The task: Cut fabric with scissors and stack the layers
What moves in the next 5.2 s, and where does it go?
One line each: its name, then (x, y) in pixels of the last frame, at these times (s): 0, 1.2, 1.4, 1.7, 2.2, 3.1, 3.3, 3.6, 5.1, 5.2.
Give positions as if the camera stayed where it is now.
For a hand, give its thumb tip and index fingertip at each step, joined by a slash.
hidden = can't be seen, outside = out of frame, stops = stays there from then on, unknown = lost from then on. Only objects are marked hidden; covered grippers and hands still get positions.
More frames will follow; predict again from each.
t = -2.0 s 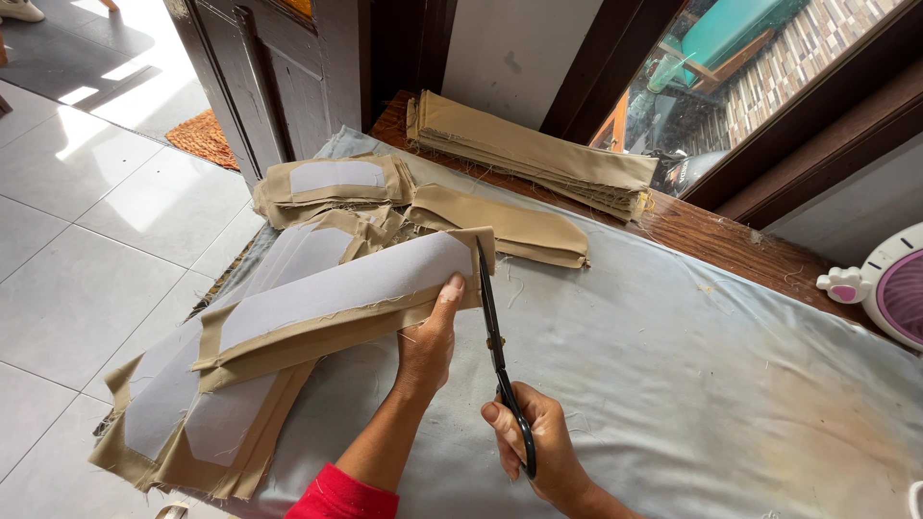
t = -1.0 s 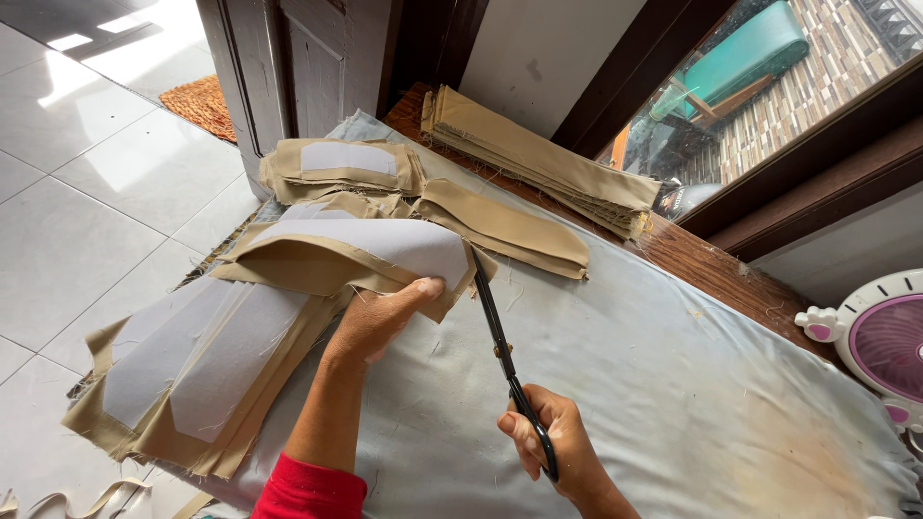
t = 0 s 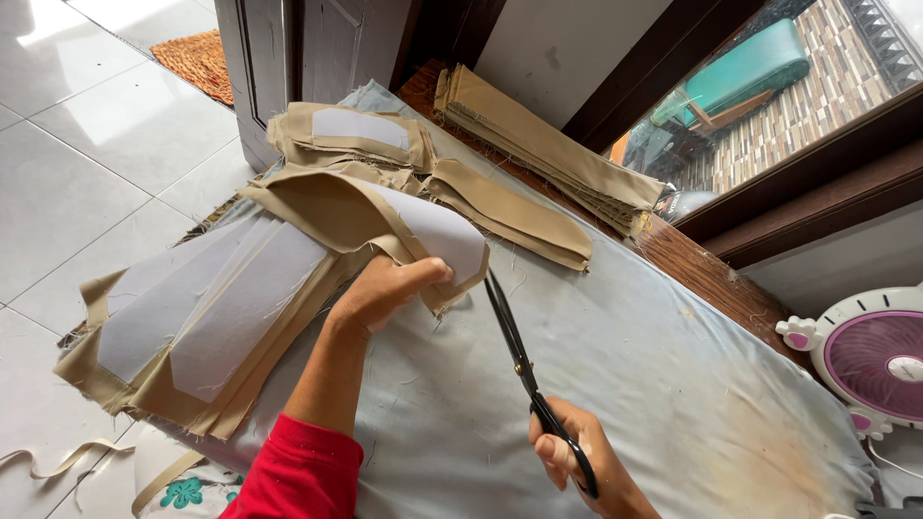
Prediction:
black scissors: (531, 383) (574, 303) (574, 233) (462, 252) (569, 124) (579, 255) (581, 254) (590, 245) (474, 352) (474, 352)
tan collar piece with white interfacing: (378, 228) (426, 255) (474, 374) (430, 362) (458, 177) (445, 249) (447, 247) (436, 233) (397, 244) (396, 243)
left hand: (446, 280)/(452, 281) (463, 319)/(474, 321) (463, 412)/(476, 410) (416, 355)/(464, 369) (498, 296)/(500, 285) (497, 313)/(492, 303) (506, 302)/(504, 293) (481, 265)/(487, 276) (447, 249)/(456, 245) (446, 250)/(458, 248)
right hand: (537, 450)/(538, 450) (570, 362)/(556, 373) (548, 297)/(541, 295) (465, 349)/(467, 318) (507, 202)/(521, 198) (533, 310)/(544, 318) (527, 310)/(543, 318) (552, 305)/(548, 301) (459, 408)/(442, 415) (457, 406)/(440, 415)

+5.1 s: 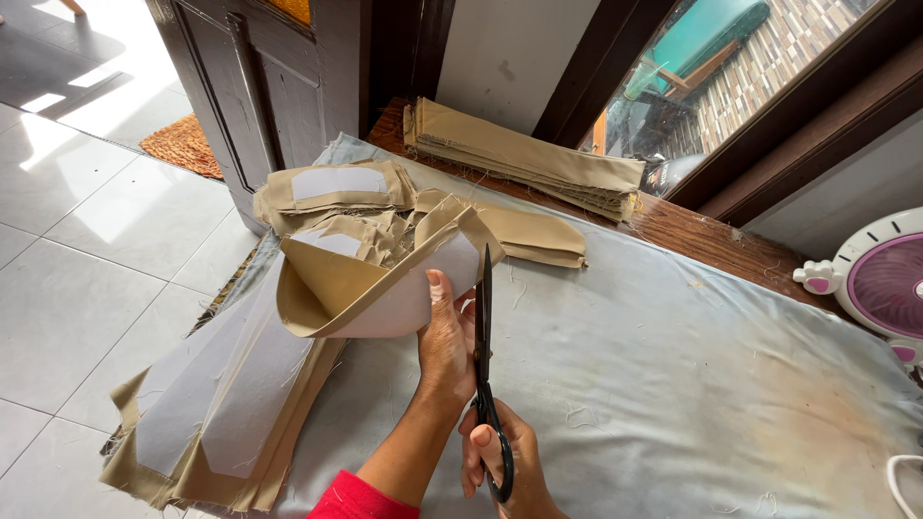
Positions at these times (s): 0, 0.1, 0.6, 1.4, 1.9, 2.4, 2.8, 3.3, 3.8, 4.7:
black scissors: (483, 375) (483, 375) (483, 374) (499, 383) (518, 376) (522, 371) (517, 375) (525, 374) (538, 370) (562, 397)
tan collar piece with white interfacing: (387, 288) (386, 288) (386, 286) (382, 278) (398, 275) (406, 277) (403, 276) (413, 281) (429, 286) (393, 260)
left hand: (433, 284)/(445, 275) (432, 284)/(448, 277) (433, 284)/(445, 278) (436, 275)/(431, 253) (454, 274)/(449, 249) (463, 281)/(468, 256) (458, 284)/(452, 260) (469, 291)/(457, 261) (490, 302)/(483, 284) (450, 286)/(460, 290)
right hand: (478, 434)/(466, 442) (476, 432)/(464, 442) (469, 430)/(468, 447) (488, 441)/(494, 458) (514, 434)/(518, 452) (518, 428)/(523, 449) (508, 431)/(514, 449) (510, 427)/(521, 451) (528, 420)/(530, 447) (582, 461)/(568, 468)

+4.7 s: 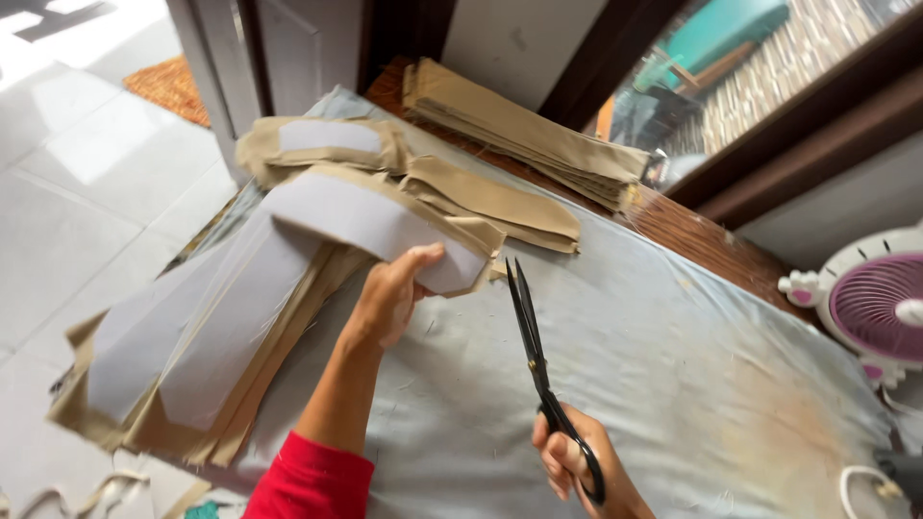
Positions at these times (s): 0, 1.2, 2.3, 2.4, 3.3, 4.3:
black scissors: (541, 381) (528, 377) (565, 347) (574, 338) (570, 363) (570, 363)
tan collar piece with white interfacing: (382, 223) (358, 211) (372, 214) (386, 224) (455, 385) (469, 301)
left hand: (439, 257)/(449, 262) (417, 244)/(440, 251) (436, 249)/(451, 258) (452, 258)/(459, 269) (461, 408)/(469, 386) (462, 219)/(451, 232)
right hand: (555, 446)/(539, 451) (535, 437)/(561, 449) (572, 405)/(606, 410) (580, 395)/(610, 402) (483, 377)/(442, 283) (482, 212)/(478, 188)

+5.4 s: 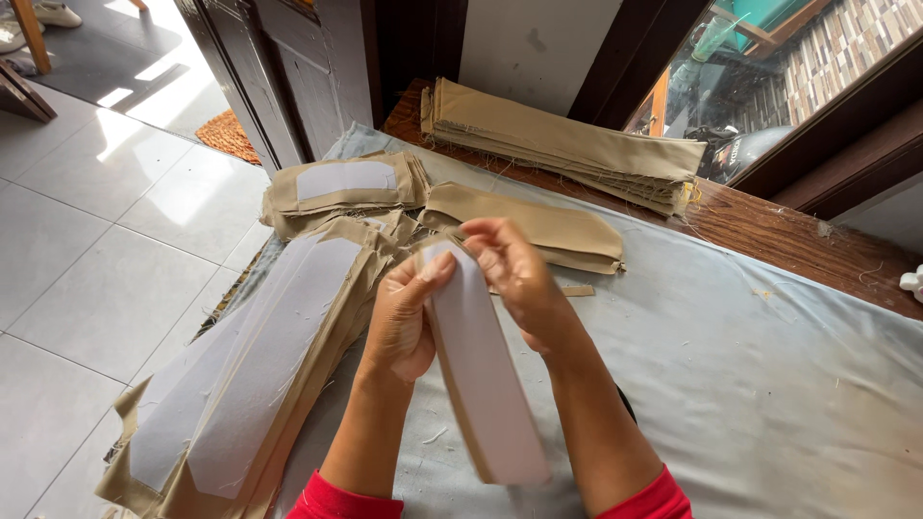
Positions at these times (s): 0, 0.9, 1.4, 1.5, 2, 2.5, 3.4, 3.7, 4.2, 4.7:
tan collar piece with white interfacing: (479, 360) (482, 372) (473, 376) (474, 376) (491, 336) (511, 331) (470, 313) (473, 327) (468, 325) (378, 313)
left hand: (451, 268)/(454, 271) (453, 263)/(457, 279) (441, 270)/(445, 280) (446, 276)/(444, 285) (437, 274)/(423, 271) (477, 304)/(472, 291) (455, 287)/(457, 278) (440, 285)/(451, 254) (438, 294)/(462, 249) (262, 248)/(263, 242)
right hand: (477, 254)/(464, 235) (463, 285)/(450, 284) (460, 282)/(447, 283) (463, 285)/(461, 286) (472, 301)/(472, 265) (489, 293)/(474, 279) (469, 283)/(464, 272) (479, 280)/(472, 279) (467, 280)/(465, 278) (460, 375)/(476, 366)

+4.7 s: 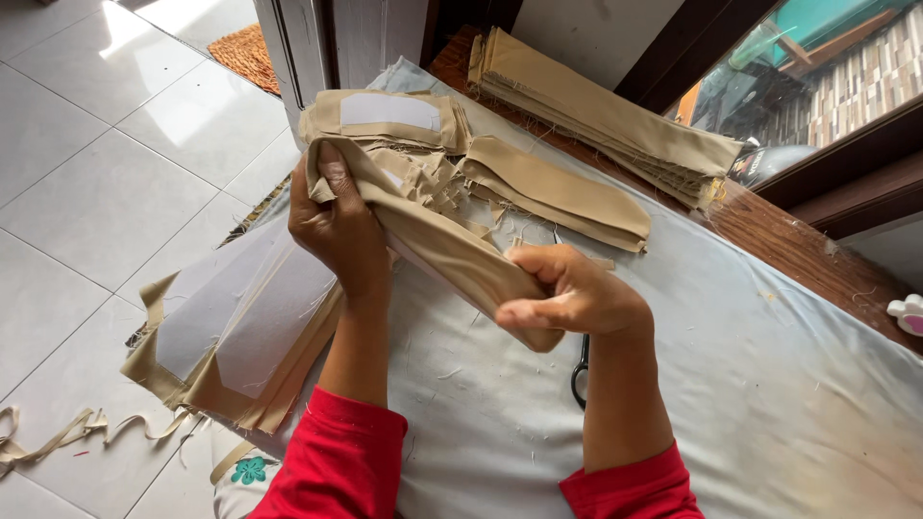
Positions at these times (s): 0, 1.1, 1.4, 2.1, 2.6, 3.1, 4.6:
tan collar piece with white interfacing: (433, 245) (466, 319) (402, 292) (446, 296) (515, 300) (514, 291) (477, 245)
left hand: (328, 159)/(327, 154) (537, 231)/(529, 205) (511, 211)/(493, 190) (454, 193)/(421, 191) (506, 228)/(462, 169) (485, 209)/(463, 178) (383, 166)/(398, 170)
right hand: (502, 318)/(519, 312) (596, 238)/(596, 223) (561, 229)/(569, 216) (491, 223)/(483, 214) (506, 231)/(514, 261) (510, 234)/(512, 259) (519, 272)/(512, 270)

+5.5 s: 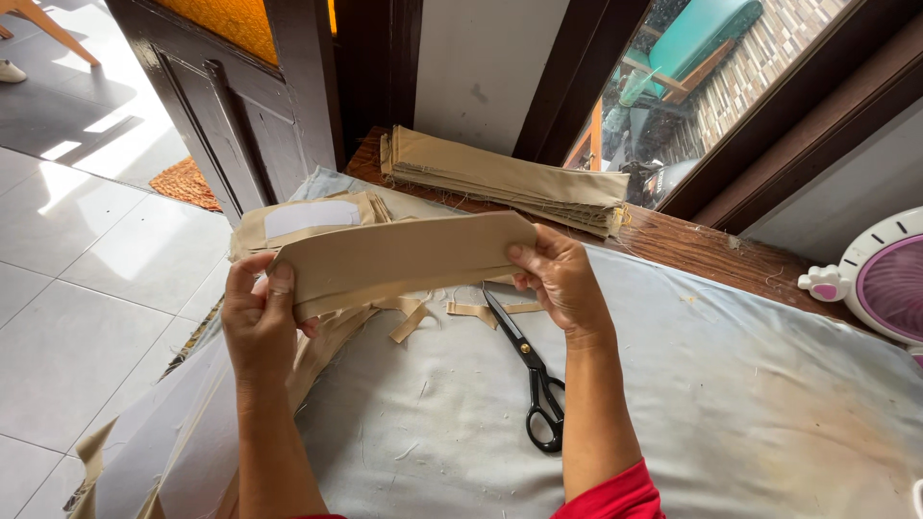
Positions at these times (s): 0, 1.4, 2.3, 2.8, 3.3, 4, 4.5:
black scissors: (531, 363) (531, 363) (531, 363) (527, 377) (531, 378) (481, 376) (443, 375)
tan collar piece with white interfacing: (401, 259) (436, 270) stops
tan collar piece with white interfacing: (205, 454) (205, 454) (304, 368) (295, 370) (192, 393) (269, 313) (245, 317)
left hand: (280, 278)/(275, 269) (449, 338)/(450, 333) (431, 299)/(463, 279) (414, 289)/(423, 273) (316, 306)/(337, 317) (328, 305)/(299, 288) (352, 281)/(355, 268)
right hand: (507, 259)/(507, 242) (368, 262)/(356, 258) (461, 242)/(468, 236) (560, 422)/(568, 397) (563, 432)/(569, 417) (522, 438)/(510, 421) (472, 433)/(458, 418)

